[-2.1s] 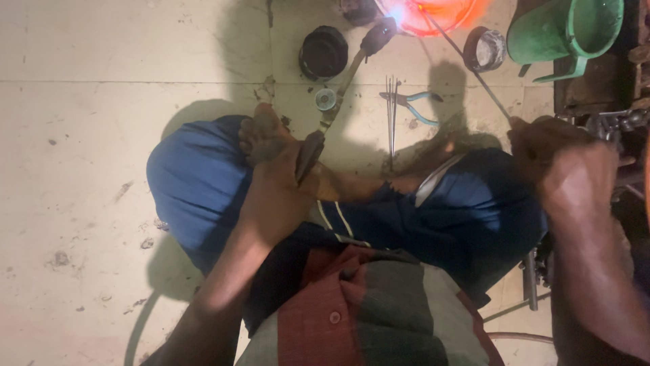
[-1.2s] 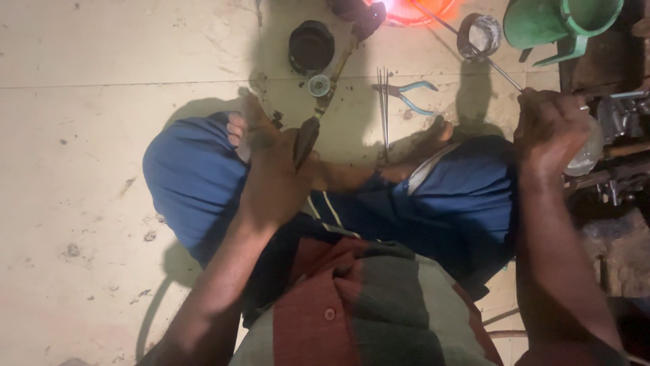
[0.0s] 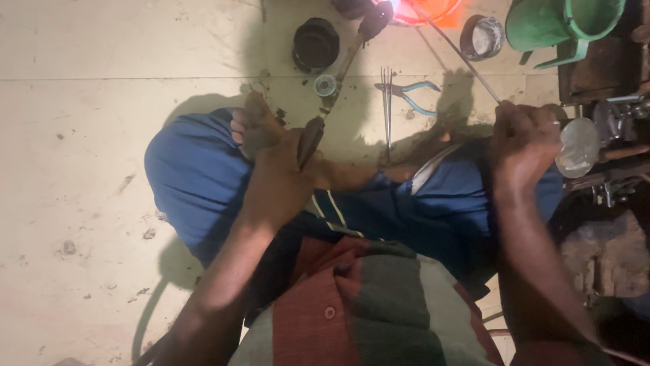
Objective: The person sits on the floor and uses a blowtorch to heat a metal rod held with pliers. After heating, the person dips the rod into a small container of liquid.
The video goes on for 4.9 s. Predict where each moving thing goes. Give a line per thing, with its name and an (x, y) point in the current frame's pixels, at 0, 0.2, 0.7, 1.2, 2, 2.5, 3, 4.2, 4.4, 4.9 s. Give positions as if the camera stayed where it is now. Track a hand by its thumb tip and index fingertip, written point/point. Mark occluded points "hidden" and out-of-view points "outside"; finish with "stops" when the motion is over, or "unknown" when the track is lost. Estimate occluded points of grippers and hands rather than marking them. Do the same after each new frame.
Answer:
brass gas blowtorch: (330, 99) (334, 99) (335, 98) (333, 99) (333, 99) (340, 97) (329, 87) (332, 88) (326, 84) (295, 52)
long thin metal rod: (457, 53) (455, 59) (454, 59) (452, 61) (453, 58) (455, 66) (457, 67) (470, 79) (494, 84) (404, 123)
left hand: (312, 154)/(310, 143) (321, 154)/(313, 141) (320, 155)/(314, 147) (319, 154)/(313, 148) (319, 154)/(315, 146) (326, 151)/(315, 141) (327, 144)/(314, 123) (324, 146)/(311, 138) (323, 143)/(313, 128) (305, 119)/(299, 123)
right hand: (512, 116)/(507, 117) (503, 115)/(500, 118) (499, 123)/(496, 114) (491, 123)/(493, 118) (493, 120)/(494, 113) (486, 129)/(492, 121) (494, 138)/(492, 128) (502, 160)/(508, 154) (509, 156)/(515, 148) (434, 198)/(431, 185)

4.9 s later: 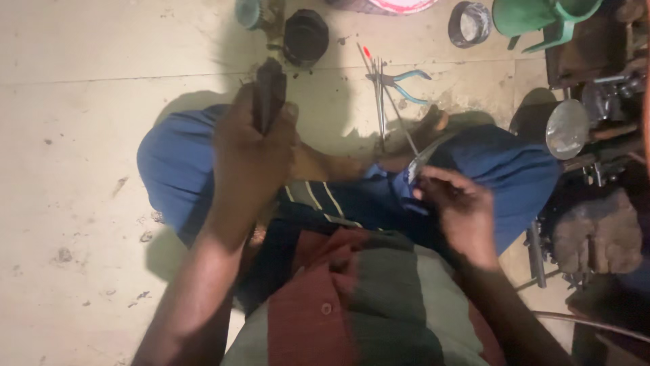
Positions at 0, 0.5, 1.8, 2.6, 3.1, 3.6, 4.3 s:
brass gas blowtorch: (273, 43) (307, 79) (358, 69) (120, 87) (107, 86) (130, 88) (134, 90)
blue-handled pliers: (396, 82) (396, 82) (396, 82) (392, 80) (405, 73) (455, 64) outside
silvery white metal figurine: (398, 4) (398, 4) (398, 4) (398, 4) (398, 4) (398, 4) outside
left hand: (288, 113)/(282, 117) (308, 148)/(291, 130) (345, 164)/(338, 146) (162, 148)/(162, 147) (152, 154)/(154, 145) (167, 150)/(169, 148) (169, 153)/(172, 152)
right hand: (427, 187)/(423, 174) (397, 163)/(404, 131) (333, 121)/(348, 62) (403, 94)/(411, 79) (419, 100)/(420, 84) (457, 78)/(456, 83) outside

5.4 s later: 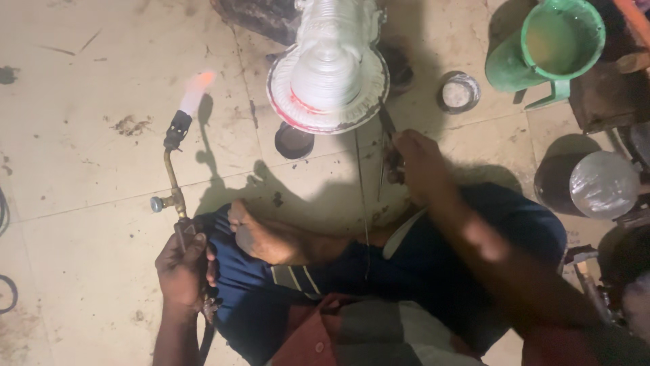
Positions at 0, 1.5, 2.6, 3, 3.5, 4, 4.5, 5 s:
brass gas blowtorch: (179, 200) (174, 193) (224, 120) (246, 63) (244, 57) stops
blue-handled pliers: (392, 135) (380, 130) (420, 140) (410, 147) (398, 142) stops
long metal tweezers: (382, 173) (382, 173) (382, 173) (382, 173) (383, 143) (397, 142) (321, 185) (296, 184)
small black cup: (294, 140) (294, 140) (294, 140) (294, 140) (294, 128) (302, 122) (300, 164) (302, 170)
silvery white metal figurine: (330, 63) (375, 48) stops
left hand: (202, 236)/(203, 236) (197, 231)/(197, 229) (228, 169)/(234, 162) (241, 101)/(246, 96) (295, 134)/(259, 104) (311, 145)/(272, 113) (294, 198)/(254, 155) (296, 203)/(248, 168)
right hand: (400, 138)/(393, 147) (394, 121)/(387, 126) (421, 153)/(423, 125) (409, 164)/(413, 127) (382, 159)/(394, 134) (405, 161)/(408, 155) (372, 209)/(358, 190) (326, 224)/(320, 191)

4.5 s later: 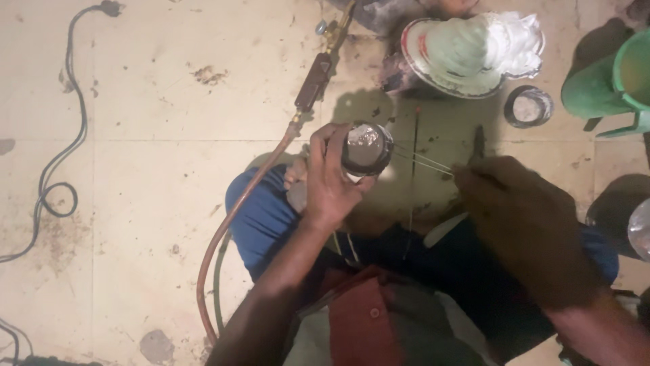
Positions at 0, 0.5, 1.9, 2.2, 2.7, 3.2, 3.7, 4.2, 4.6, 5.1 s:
long metal tweezers: (425, 162) (379, 162) (376, 165) (370, 168) (370, 175) (376, 178) (413, 173) (492, 123) (456, 84) (446, 83)
small black cup: (366, 148) (363, 156) (363, 155) (366, 157) (368, 159) (365, 157) (369, 147) (378, 141) stops
left hand: (369, 175)/(348, 124) (372, 180)/(344, 134) (370, 182)/(342, 133) (367, 186)/(349, 135) (365, 187)/(354, 140) (361, 188)/(351, 135) (377, 177)/(355, 122) (391, 166)/(364, 116) stops
right hand: (469, 195)/(458, 175) (409, 204)/(412, 170) (409, 214)/(410, 171) (422, 187)/(411, 166) (416, 211)/(415, 179) (421, 171)/(414, 160) (465, 178)/(465, 164) (525, 140)/(528, 133) (505, 109)/(499, 101) (494, 111)/(486, 97)

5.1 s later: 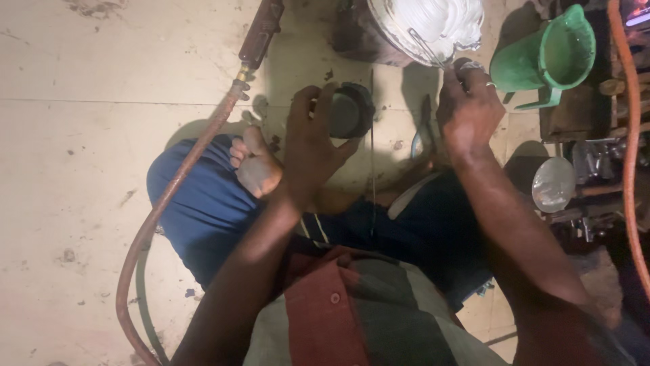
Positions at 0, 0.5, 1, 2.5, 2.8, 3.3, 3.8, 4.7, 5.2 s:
long metal tweezers: (428, 49) (425, 46) (421, 47) (406, 126) (395, 131) (371, 128) stops
right hand: (450, 84)/(445, 69) (443, 81)/(441, 68) (435, 89)/(436, 72) (431, 149)/(432, 137) (417, 152)/(411, 138) (391, 154)/(389, 139) (380, 164)/(384, 137) (385, 155)/(384, 139) (387, 150)/(383, 135)

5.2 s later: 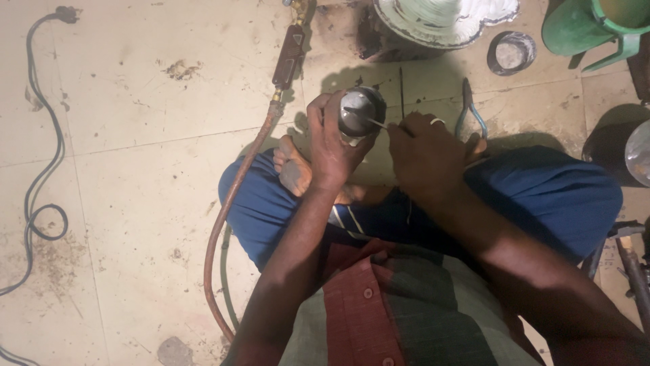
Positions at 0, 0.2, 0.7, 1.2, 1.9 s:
long metal tweezers: (372, 121) (383, 122) (390, 113) (384, 113) (384, 113)
right hand: (394, 140)/(388, 127) (403, 142)/(398, 127) (407, 132)/(404, 120) (406, 135)/(408, 130) (405, 136)/(405, 129)

